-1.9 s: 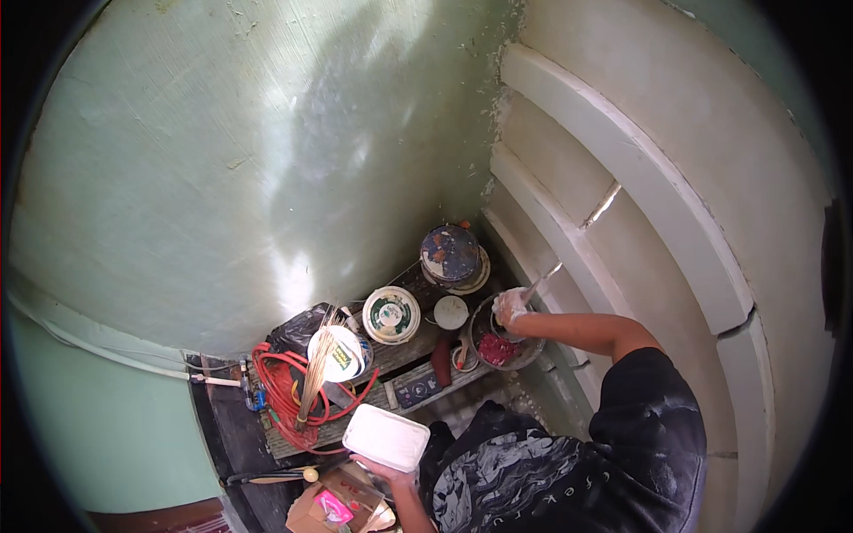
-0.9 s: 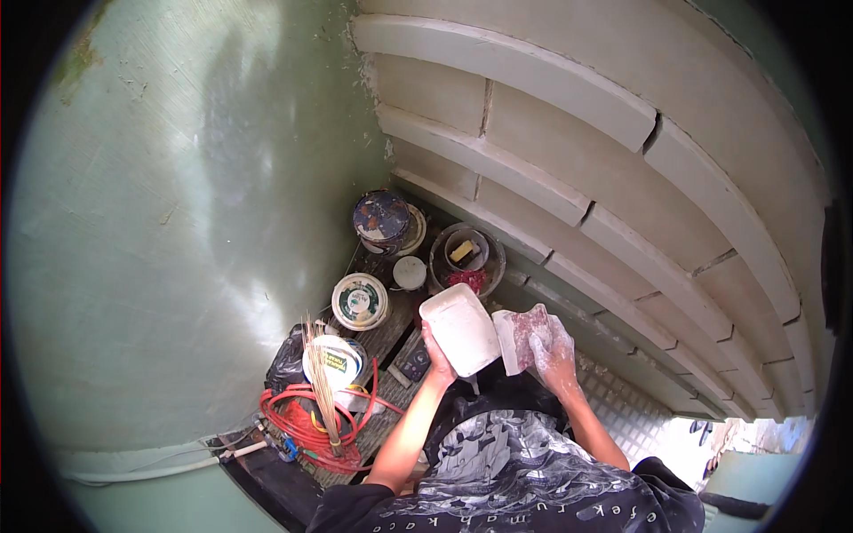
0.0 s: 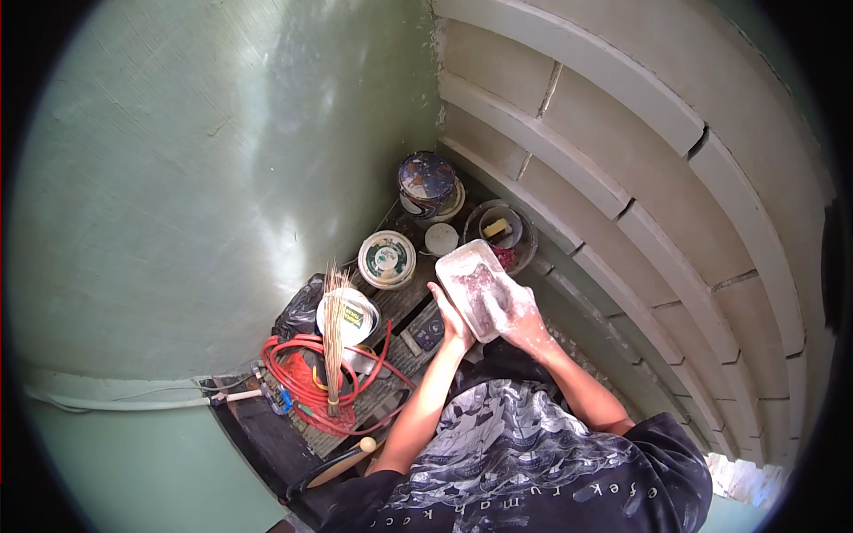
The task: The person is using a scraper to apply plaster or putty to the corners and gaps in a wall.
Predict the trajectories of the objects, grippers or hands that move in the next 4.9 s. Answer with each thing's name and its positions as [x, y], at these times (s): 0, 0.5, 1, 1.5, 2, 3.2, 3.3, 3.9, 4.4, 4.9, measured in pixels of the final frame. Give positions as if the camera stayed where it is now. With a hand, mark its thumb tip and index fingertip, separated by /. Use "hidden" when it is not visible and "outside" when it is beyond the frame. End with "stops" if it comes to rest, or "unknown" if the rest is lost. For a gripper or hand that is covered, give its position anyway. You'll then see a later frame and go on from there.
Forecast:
white rectangular putty tray: [471, 285] [464, 291] [431, 303] [429, 330] [431, 334] [428, 342] [427, 342] [426, 348] [422, 347] [418, 347]
red plastic scraper: [482, 288] [482, 276] [502, 202] [493, 157] [471, 158] [479, 155] [484, 155] [463, 148] [497, 169] [451, 138]
left hand: [425, 285]/[461, 266] [414, 286]/[445, 267] [385, 316]/[405, 289] [391, 354]/[400, 321] [396, 358]/[404, 326] [395, 367]/[401, 337] [395, 368]/[401, 338] [393, 374]/[399, 343] unknown
right hand: [486, 301]/[488, 278] [497, 275]/[495, 260] [506, 218]/[496, 202] [496, 188]/[493, 186] [474, 179]/[470, 176] [485, 180]/[479, 178] [489, 181]/[483, 179] [468, 171]/[462, 165] [496, 194]/[489, 190] [459, 162]/[448, 158]

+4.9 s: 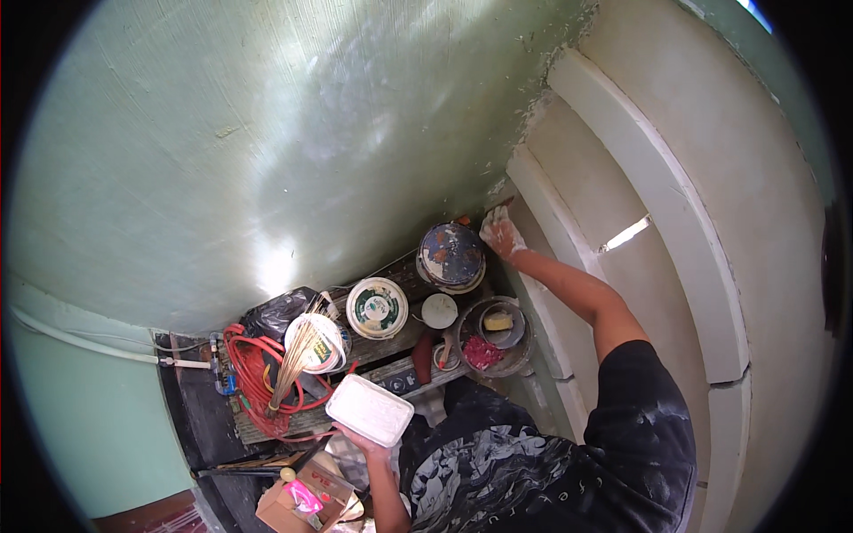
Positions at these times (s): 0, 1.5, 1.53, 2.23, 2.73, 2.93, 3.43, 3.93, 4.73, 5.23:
white rectangular putty tray: [371, 410] [397, 377] [398, 378] [406, 383] [410, 385] [412, 383] [413, 366] [426, 356] [442, 346] [372, 399]
red plastic scraper: [497, 212] [397, 393] [397, 394] [416, 397] [421, 384] [427, 381] [422, 389] [457, 360] [477, 330] [509, 234]
left hand: [331, 422]/[347, 393] [348, 376]/[381, 348] [349, 379]/[381, 350] [356, 377]/[399, 357] [363, 373]/[402, 352] [362, 371]/[400, 350] [364, 360]/[396, 339] [375, 350]/[405, 327] [389, 347]/[418, 321] [331, 422]/[341, 388]
right hand: [493, 240]/[484, 230] [401, 406]/[399, 376] [399, 409]/[397, 380] [424, 401]/[428, 384] [429, 389]/[427, 367] [438, 387]/[439, 366] [428, 394]/[432, 373] [467, 364]/[469, 349] [489, 331]/[492, 314] [502, 246]/[497, 231]

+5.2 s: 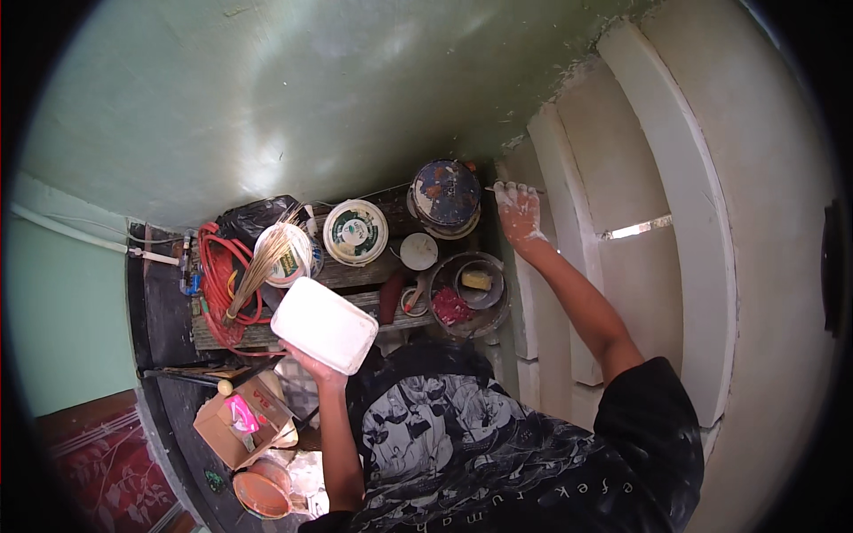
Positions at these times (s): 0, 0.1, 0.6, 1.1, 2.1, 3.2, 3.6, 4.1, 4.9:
white rectangular putty tray: [325, 325] [320, 339] [314, 360] [307, 356] [301, 343] [293, 339] [294, 339] [297, 333] [305, 358]
red plastic scraper: [513, 192] [509, 177] [510, 167] [517, 180] [528, 263] [529, 270] [541, 246] [532, 263] [507, 223]
left hand: [277, 340]/[297, 306] [275, 357]/[292, 322] [273, 377]/[284, 342] [266, 370]/[281, 335] [258, 349]/[282, 314] [252, 339]/[275, 305] [255, 335]/[279, 302] [255, 333]/[282, 297] [268, 366]/[289, 335]
right hand: [503, 201]/[501, 184] [496, 195]/[493, 181] [505, 189]/[501, 181] [509, 212]/[502, 202] [512, 278]/[516, 275] [509, 290]/[514, 288] [520, 279]/[526, 272] [515, 280]/[518, 275] [501, 239]/[500, 231]

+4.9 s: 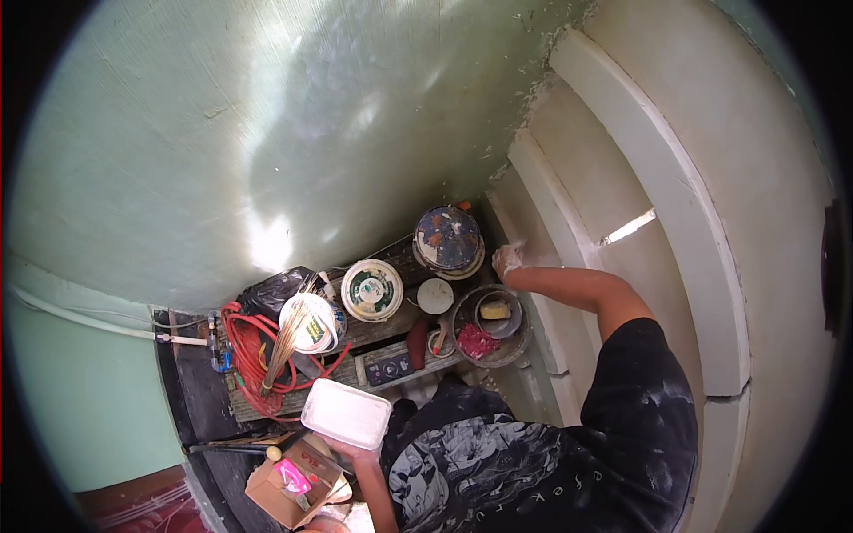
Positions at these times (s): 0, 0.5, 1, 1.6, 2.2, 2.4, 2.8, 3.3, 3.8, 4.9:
white rectangular putty tray: [346, 414] [354, 415] [354, 417] [343, 395] [359, 379] [365, 372] [379, 358] [379, 368] [381, 369] [390, 367]
red plastic scraper: [512, 249] [495, 204] [496, 203] [518, 272] [486, 310] [437, 352] [383, 376] [378, 380] [408, 376] [408, 381]
left hand: [312, 427]/[327, 396] [318, 434]/[330, 401] [319, 431]/[332, 400] [304, 398]/[322, 366] unknown
right hand: [509, 266]/[507, 259] [480, 224]/[474, 215] [495, 233]/[488, 228] [509, 291]/[508, 285] [502, 325]/[500, 305] [455, 364]/[459, 338] [393, 396]/[395, 367] [388, 394]/[390, 371] [425, 384]/[421, 367] [419, 389]/[427, 366]

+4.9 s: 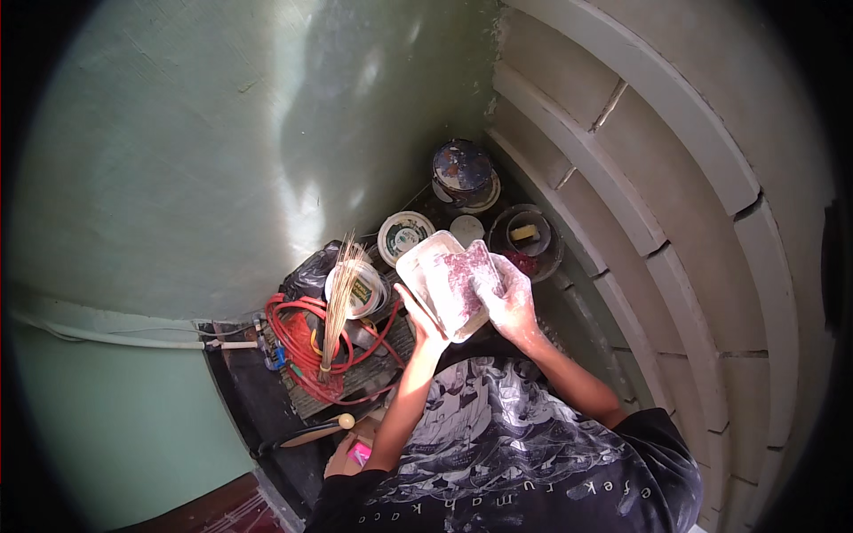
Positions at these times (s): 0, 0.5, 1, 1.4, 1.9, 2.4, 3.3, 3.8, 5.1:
white rectangular putty tray: [443, 285] [451, 284] [449, 278] [449, 270] [430, 298] [424, 328] [424, 334] [423, 331] [426, 343]
red plastic scraper: [462, 278] [476, 266] [513, 213] [515, 169] [499, 129] [500, 131] [505, 130] [517, 141] [515, 140]
left hand: [395, 283]/[424, 259] [399, 281]/[432, 257] [400, 280]/[426, 255] [399, 277]/[422, 253] [389, 320]/[405, 286] [390, 357]/[396, 321] [387, 356]/[397, 322] [385, 352]/[396, 320] [387, 357]/[401, 329]
right hand: [475, 282]/[476, 261] [501, 269]/[490, 254] [532, 229]/[525, 209] [531, 185]/[531, 164] [508, 143]/[500, 125] [502, 156]/[497, 153] [509, 157]/[508, 157] [518, 168]/[513, 165] [513, 169]/[513, 171]

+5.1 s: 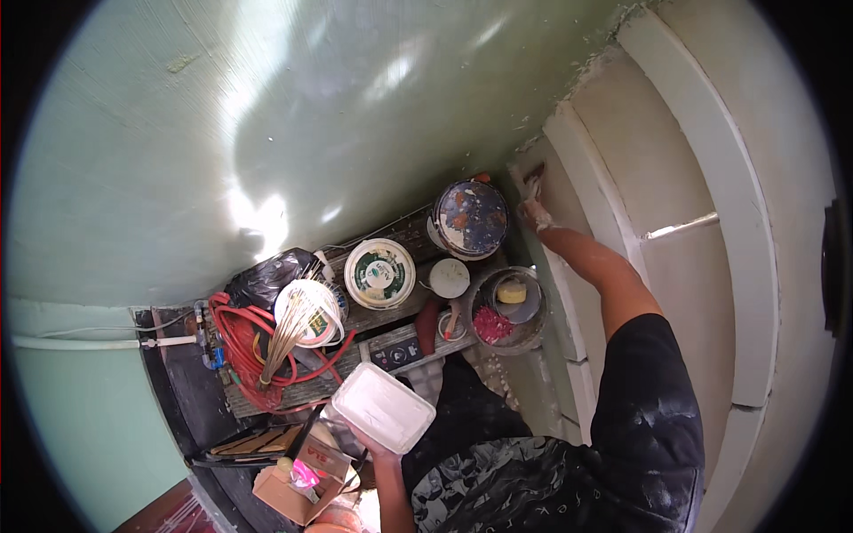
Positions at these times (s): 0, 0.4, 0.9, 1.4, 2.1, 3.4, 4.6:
white rectangular putty tray: [382, 408] [371, 395] [374, 386] [376, 384] [374, 385] [389, 402] [378, 396]
red plastic scraper: [533, 180] [565, 256] [573, 259] [573, 251] [540, 265] [559, 245] [556, 240]
left hand: [338, 417]/[357, 384] [326, 400]/[351, 365] [328, 383]/[359, 354] [330, 381]/[362, 351] [331, 385]/[363, 355] [350, 383]/[386, 369] [343, 376]/[381, 368]
right hand: [520, 211]/[519, 213] [547, 293]/[550, 279] [555, 286]/[561, 274] [551, 287]/[552, 271] [542, 284]/[546, 268] [537, 262]/[547, 239] [535, 247]/[545, 230]

